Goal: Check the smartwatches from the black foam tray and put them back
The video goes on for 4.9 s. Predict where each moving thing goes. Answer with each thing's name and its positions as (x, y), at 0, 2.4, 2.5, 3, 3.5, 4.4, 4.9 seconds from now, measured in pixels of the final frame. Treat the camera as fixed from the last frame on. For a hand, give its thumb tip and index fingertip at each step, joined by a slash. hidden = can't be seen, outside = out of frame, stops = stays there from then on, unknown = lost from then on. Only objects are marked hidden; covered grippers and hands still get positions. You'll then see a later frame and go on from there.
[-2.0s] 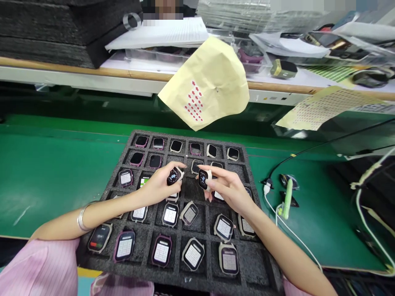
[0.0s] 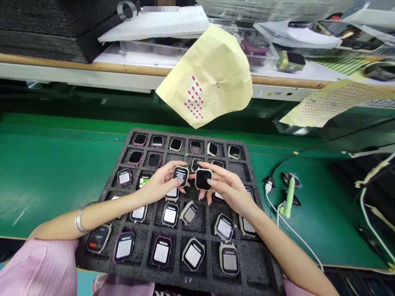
cream-cased smartwatch: (180, 175) hidden hidden (175, 156) stops
cream-cased smartwatch: (204, 179) (205, 168) (203, 169) (203, 176) stops
purple-cased smartwatch: (154, 160) (157, 158) (159, 158) (171, 171) (171, 171) (173, 174) (170, 170)
left hand: (185, 180)/(187, 164) (169, 145)/(173, 148) (172, 149)/(178, 149) (179, 176)/(183, 162) (179, 177)/(184, 162) (180, 180)/(184, 161) (178, 175)/(182, 162)
right hand: (208, 179)/(199, 161) (207, 167)/(203, 153) (207, 172)/(201, 157) (205, 178)/(199, 161) (207, 177)/(200, 161) (207, 180)/(199, 165) (208, 176)/(200, 163)

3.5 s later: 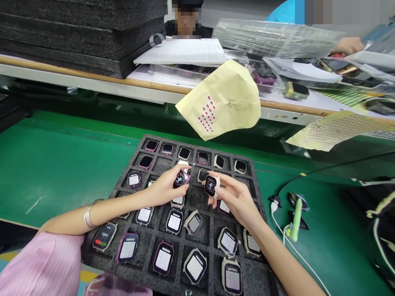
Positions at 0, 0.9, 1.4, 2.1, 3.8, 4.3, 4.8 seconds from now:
cream-cased smartwatch: (212, 186) (213, 189) (213, 187) (212, 185) hidden (222, 203) (220, 194)
purple-cased smartwatch: (181, 178) (183, 181) (179, 177) (182, 176) hidden hidden (174, 184)

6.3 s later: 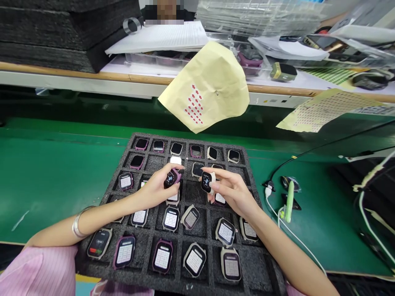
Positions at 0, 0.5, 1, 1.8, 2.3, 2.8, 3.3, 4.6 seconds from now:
cream-cased smartwatch: (208, 182) (205, 179) (205, 180) (229, 169) (233, 172) (238, 177) hidden (236, 175)
purple-cased smartwatch: (172, 178) (178, 178) (181, 180) (177, 175) (177, 177) (178, 178) (172, 179) (174, 183)
cream-cased smartwatch: hidden hidden hidden (217, 173) (217, 173) (217, 173) (217, 170) (203, 180)
left hand: (178, 184)/(184, 170) (180, 183)/(184, 168) (180, 186)/(188, 170) (179, 182)/(183, 166) (180, 184)/(183, 167) (181, 186)/(184, 166) (179, 186)/(183, 172) (180, 188)/(184, 180)
right hand: (208, 183)/(201, 168) (208, 179)/(199, 166) (206, 181)/(200, 167) (223, 177)/(224, 161) (234, 178)/(228, 161) (231, 175)/(222, 166) (215, 164)/(212, 164) (206, 180)/(197, 165)

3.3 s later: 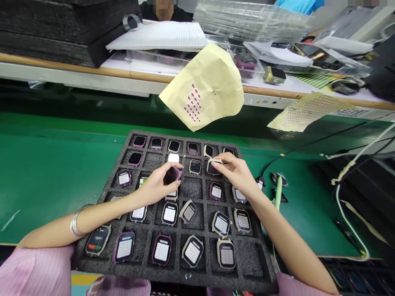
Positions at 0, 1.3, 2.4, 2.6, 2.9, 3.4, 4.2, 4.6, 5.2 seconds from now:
cream-cased smartwatch: (214, 166) (202, 176) (200, 175) (201, 176) (202, 176) (200, 179) (202, 175) (203, 176) (200, 180)
left hand: (179, 182)/(183, 168) (179, 183)/(184, 175) (179, 181)/(182, 172) (177, 181)/(181, 173) (177, 181)/(181, 173) (179, 182)/(182, 173) (179, 177)/(184, 160) (177, 177)/(184, 166) (179, 181)/(182, 168)
right hand: (213, 161)/(210, 160) (205, 175)/(196, 161) (202, 177)/(194, 162) (202, 176)/(193, 162) (202, 177)/(194, 163) (201, 181)/(193, 165) (203, 175)/(196, 161) (204, 174)/(197, 159) (203, 182)/(194, 167)

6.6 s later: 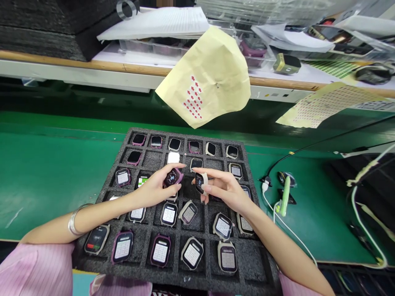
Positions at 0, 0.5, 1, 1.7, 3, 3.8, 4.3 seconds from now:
left hand: (179, 185)/(185, 167) (178, 181)/(183, 167) (179, 184)/(185, 167) (178, 176)/(183, 165) (180, 184)/(184, 169) (178, 181)/(182, 167) (176, 181)/(182, 167)

